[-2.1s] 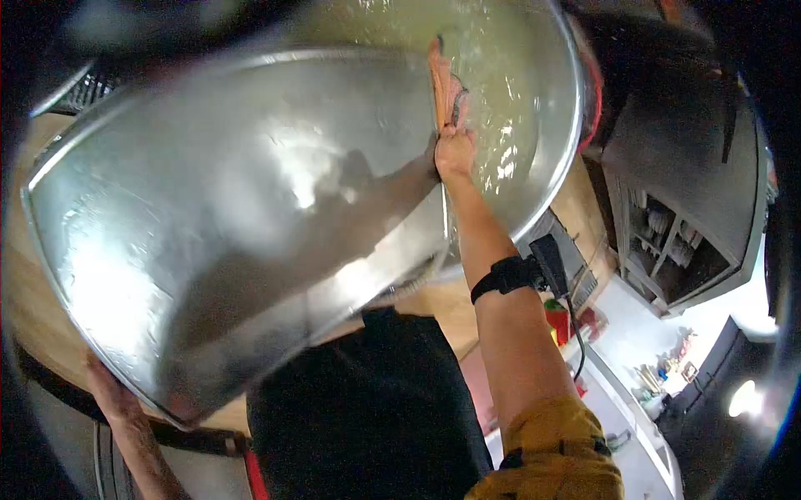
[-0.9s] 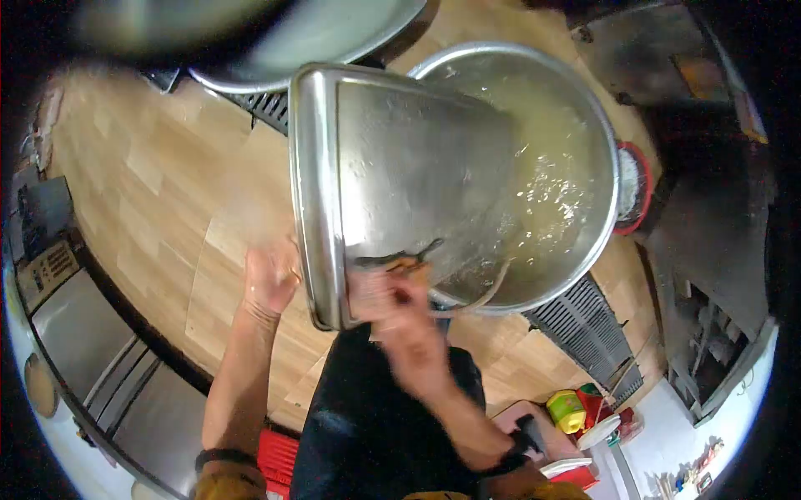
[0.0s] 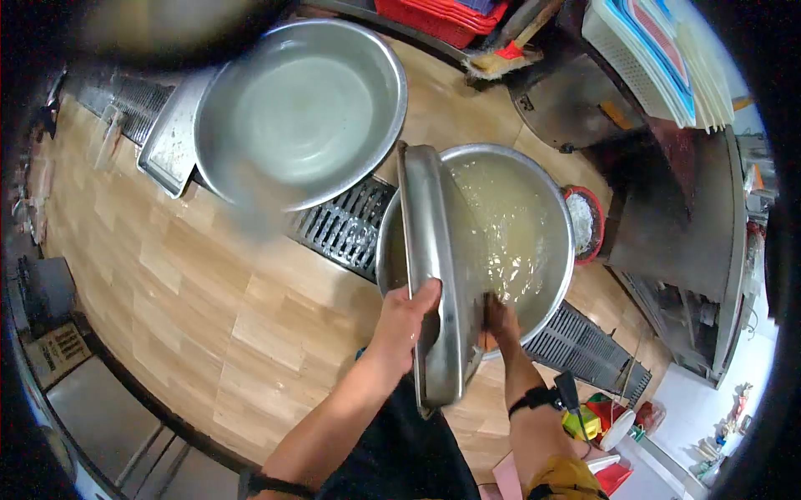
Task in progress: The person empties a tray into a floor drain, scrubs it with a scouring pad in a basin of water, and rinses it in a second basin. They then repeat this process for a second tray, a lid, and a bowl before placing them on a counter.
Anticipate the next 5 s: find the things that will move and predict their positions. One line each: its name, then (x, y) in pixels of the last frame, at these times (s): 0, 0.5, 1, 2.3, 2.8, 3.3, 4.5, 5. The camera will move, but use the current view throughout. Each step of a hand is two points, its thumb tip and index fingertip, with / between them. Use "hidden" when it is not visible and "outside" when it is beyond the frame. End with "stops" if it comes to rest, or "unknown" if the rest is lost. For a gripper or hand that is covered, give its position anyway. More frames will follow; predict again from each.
rectangular steel tray: (441, 269) (237, 116) (268, 122) (245, 171) (234, 148) (318, 110) (196, 170) (215, 152)
orange-pink cleaning cloth: (488, 327) (481, 302) (468, 259) hidden hidden hidden hidden hidden
left hand: (434, 280)/(444, 286) (24, 203)/(43, 177) (211, 197)/(212, 194) (163, 233)/(163, 235) (164, 215)/(161, 227) (245, 134)/(243, 139) (123, 177)/(135, 177) (131, 179)/(145, 180)
right hand: (487, 298)/(493, 304) (491, 318)/(488, 319) (389, 277)/(390, 278) (190, 188)/(186, 175) (299, 81)/(311, 78) (471, 100)/(476, 94) (372, 121)/(378, 130) (145, 165)/(144, 152)

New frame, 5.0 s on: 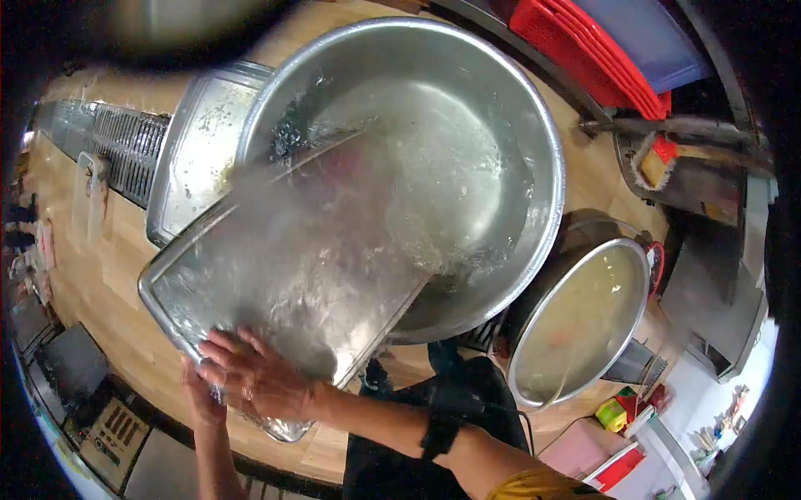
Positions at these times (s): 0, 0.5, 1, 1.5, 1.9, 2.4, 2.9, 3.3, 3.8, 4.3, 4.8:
rectangular steel tray: (300, 269) (287, 308) (296, 289) (322, 266) (394, 219) (544, 239) (569, 260) (595, 349) (625, 480) outside outside
left hand: (185, 356)/(204, 342) (189, 406)/(199, 391) (197, 393)/(203, 374) (174, 310)/(186, 295) (201, 269)/(215, 251) (373, 216)/(372, 216) (590, 299)/(592, 306) (411, 396)/(432, 385) (329, 422)/(361, 419) (562, 482)/(559, 468) (611, 497)/(606, 494)
right hand: (229, 385)/(210, 359) (470, 221)/(471, 225) (387, 212)/(395, 213) (461, 206)/(455, 219) (555, 204)/(542, 209) (685, 288)/(669, 284) (666, 329)/(654, 322) (676, 494)/(627, 494) unknown

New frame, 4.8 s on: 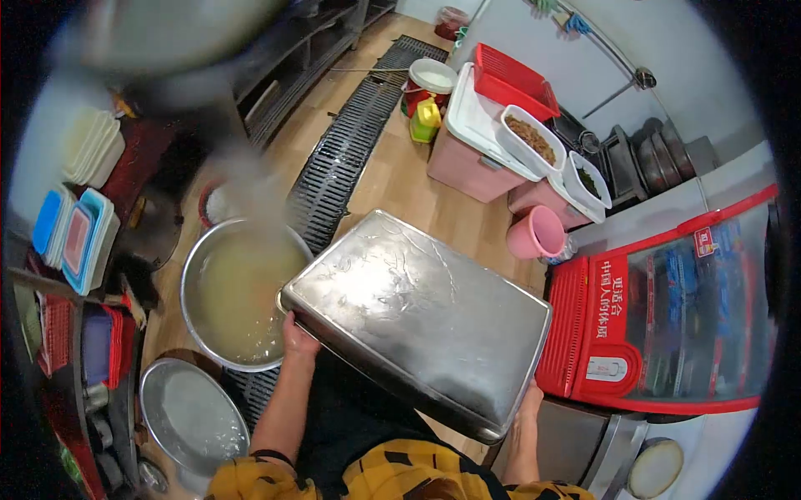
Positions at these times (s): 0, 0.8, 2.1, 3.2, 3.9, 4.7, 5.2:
rectangular steel tray: (419, 319) (437, 156) (384, 66) (337, 79) (297, 82) hidden hidden
left hand: (291, 310)/(308, 298) (341, 131)/(366, 150) (324, 87)/(334, 94) (282, 103)/(293, 109) (273, 92)/(274, 98) unknown
right hand: (532, 376)/(519, 377) (483, 170)/(496, 168) (418, 53)/(425, 47) (401, 72)/(394, 82) (323, 80)/(321, 90) unknown

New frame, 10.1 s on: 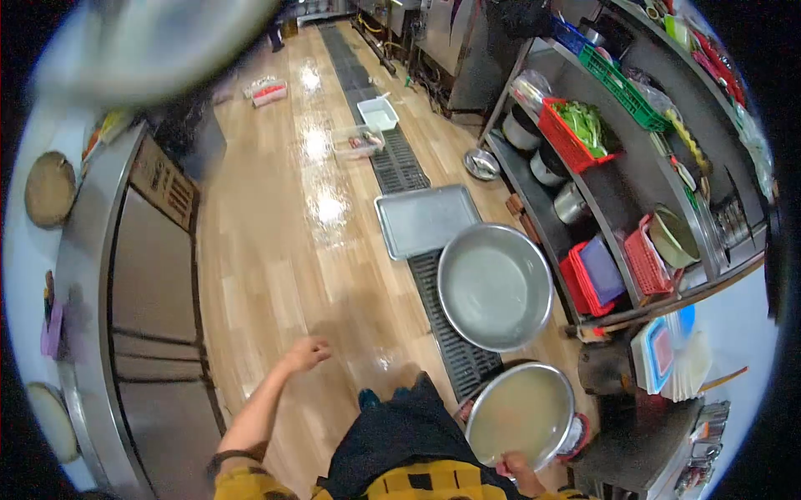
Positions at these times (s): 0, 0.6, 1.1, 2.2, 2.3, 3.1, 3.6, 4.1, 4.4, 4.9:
rectangular steel tray: (427, 220) (427, 220) (427, 220) (406, 219) (400, 221) (379, 212) (416, 197) (473, 283) (502, 336) (515, 350)
left hand: (328, 355)/(326, 349) (296, 259)/(295, 263) (346, 191)/(347, 195) (358, 240)/(356, 237) (347, 241)/(346, 239) (293, 219)/(293, 221) (331, 172)/(327, 176) (417, 213)/(411, 214) (474, 270)/(471, 265) (522, 283)/(525, 280)
right hand: (501, 457)/(502, 462) (489, 282)/(484, 286) (441, 306)/(440, 316) (428, 249)/(432, 250) (434, 241)/(439, 241) (420, 239)/(420, 241) (458, 258)/(458, 261) (486, 359)/(487, 356) (496, 403)/(491, 404) (488, 418)/(480, 420)

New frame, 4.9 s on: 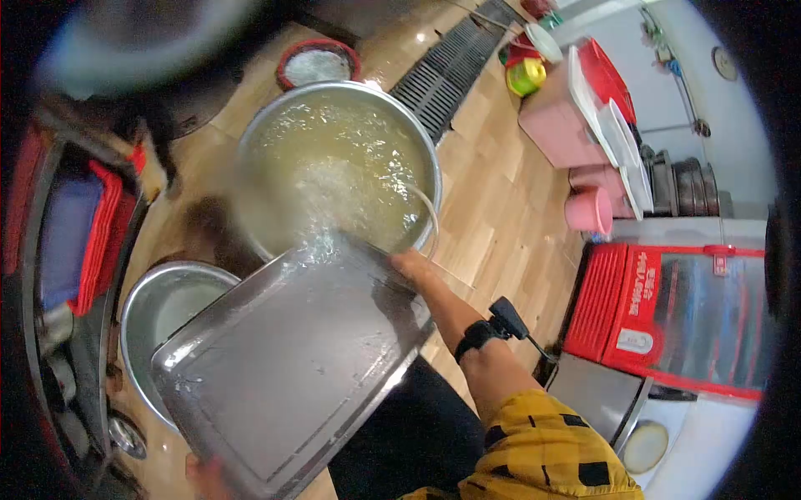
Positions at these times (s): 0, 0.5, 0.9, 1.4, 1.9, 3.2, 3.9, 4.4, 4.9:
rectangular steel tray: (294, 362) (279, 344) (259, 295) (285, 252) (294, 287) (339, 295) (328, 320) (303, 304) (313, 291)
dark scouring pad: hidden hidden hidden hidden hidden (370, 215) (365, 237) (363, 280) (360, 351)
left hand: (218, 460)/(204, 450) (232, 472)/(213, 471) (274, 391)/(269, 389) (319, 338)/(300, 330) (285, 325)/(269, 333) (365, 366)/(353, 370) (364, 395)/(357, 401) (309, 349)/(306, 350) (340, 351)/(340, 352)
right hand: (389, 257)/(394, 259) (390, 271)/(388, 265) (497, 278)/(494, 279) (427, 236)/(422, 228) (363, 270)/(363, 260) (371, 220)/(364, 208) (369, 251)/(363, 240) (373, 277)/(371, 273) (370, 346)/(364, 339)

